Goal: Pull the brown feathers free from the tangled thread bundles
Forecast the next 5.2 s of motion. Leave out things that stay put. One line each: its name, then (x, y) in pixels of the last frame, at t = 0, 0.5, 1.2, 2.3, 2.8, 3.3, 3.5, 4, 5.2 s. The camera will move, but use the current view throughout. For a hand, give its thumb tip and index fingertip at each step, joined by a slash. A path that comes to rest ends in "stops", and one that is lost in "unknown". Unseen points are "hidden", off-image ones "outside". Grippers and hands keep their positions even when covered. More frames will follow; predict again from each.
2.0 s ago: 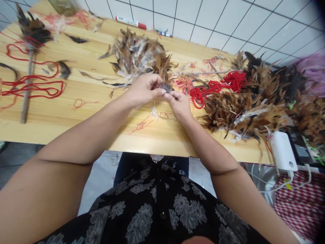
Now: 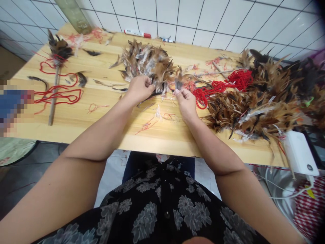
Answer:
small bunch of brown feathers: (178, 80) (178, 81) (171, 84) (166, 87) (164, 79) (164, 80) (163, 80) (165, 83) (163, 79)
right hand: (169, 83)/(174, 96) (168, 84)/(172, 97) (163, 87)/(171, 100) (160, 94)/(167, 101) (160, 95)/(166, 99) (160, 93)/(168, 99) (163, 91)/(168, 96) (159, 95)/(167, 97) (160, 93)/(168, 98)

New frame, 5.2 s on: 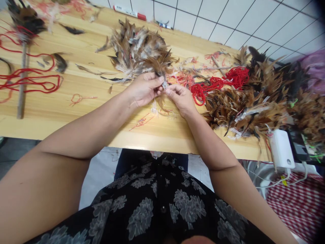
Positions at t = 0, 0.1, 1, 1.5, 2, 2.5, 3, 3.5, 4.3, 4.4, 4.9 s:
small bunch of brown feathers: (160, 70) (160, 71) (160, 70) (161, 71) (163, 75) (177, 72) (172, 75) (172, 77) (165, 74) (165, 73) (179, 71)
left hand: (170, 77)/(161, 82) (171, 78)/(162, 82) (167, 74)/(158, 80) (173, 76)/(160, 82) (172, 87)/(158, 87) (171, 92)/(164, 92) (170, 90)/(161, 91) (175, 89)/(161, 86) (180, 82)/(161, 85) (180, 83)/(160, 83) (157, 86)/(162, 84)
right hand: (157, 87)/(165, 92) (156, 86)/(165, 93) (157, 87)/(164, 92) (161, 84)/(164, 90) (157, 86)/(168, 95) (164, 77)/(173, 90) (161, 80)/(169, 91) (160, 82)/(168, 94) (156, 86)/(165, 94) (159, 87)/(165, 93) (163, 78)/(170, 91)

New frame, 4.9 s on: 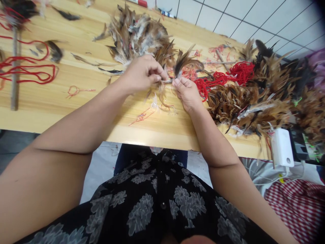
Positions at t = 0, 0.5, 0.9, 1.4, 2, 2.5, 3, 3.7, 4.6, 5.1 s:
small bunch of brown feathers: (182, 64) (185, 63) (177, 66) (172, 69) (190, 64) (193, 63) (178, 67) (170, 68) (172, 70) (165, 68)
left hand: (158, 80)/(163, 78) (158, 72)/(158, 70) (170, 77)/(160, 77) (170, 82)/(163, 80) (164, 81)/(166, 80) (157, 93)/(159, 94) (171, 81)/(165, 81) (167, 84)/(166, 81) (174, 88)/(164, 81) (171, 86)/(163, 80)
right hand: (165, 71)/(172, 86) (167, 69)/(172, 82) (165, 73)/(171, 86) (159, 78)/(167, 89) (172, 61)/(173, 80) (176, 65)/(176, 81) (164, 72)/(170, 86) (162, 77)/(174, 92) (156, 82)/(169, 93) (161, 82)/(168, 89)

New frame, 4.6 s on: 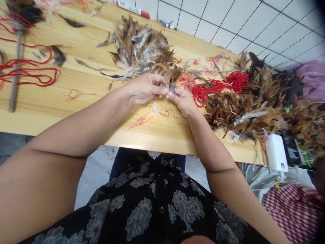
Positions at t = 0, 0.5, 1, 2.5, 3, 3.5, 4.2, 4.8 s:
small bunch of brown feathers: (172, 77) (166, 74) (172, 78) (191, 72) (178, 75) (173, 76) (165, 69) (164, 68)
left hand: (173, 93)/(164, 87) (171, 92)/(163, 86) (173, 93)/(165, 90) (166, 91)/(161, 84) (174, 90)/(164, 86) (173, 92)/(163, 85) (169, 82)/(163, 83) (171, 80)/(164, 83)
right hand: (157, 88)/(168, 98) (161, 88)/(168, 94) (160, 86)/(163, 93) (173, 74)/(174, 88) (164, 79)/(173, 94) (161, 81)/(169, 94) stops

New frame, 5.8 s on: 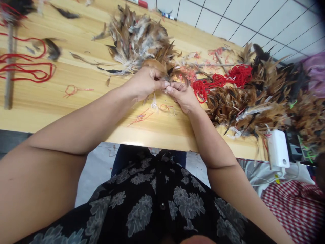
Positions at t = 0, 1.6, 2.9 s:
small bunch of brown feathers: (170, 73) (185, 66) (186, 65)
right hand: (152, 83)/(166, 89) (169, 70)/(172, 84) (173, 74)/(180, 83)

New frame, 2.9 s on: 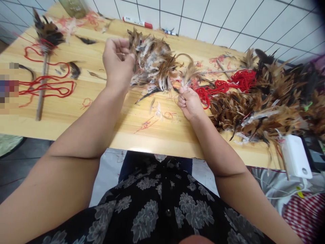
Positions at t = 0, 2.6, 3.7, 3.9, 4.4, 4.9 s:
small bunch of brown feathers: (188, 75) (185, 75) (193, 74) (192, 74) (183, 75) (176, 78)
right hand: (176, 83)/(182, 91) (170, 79)/(176, 93) (180, 79)/(176, 91) (181, 79)/(177, 90) (173, 82)/(173, 94) (164, 86)/(170, 96)

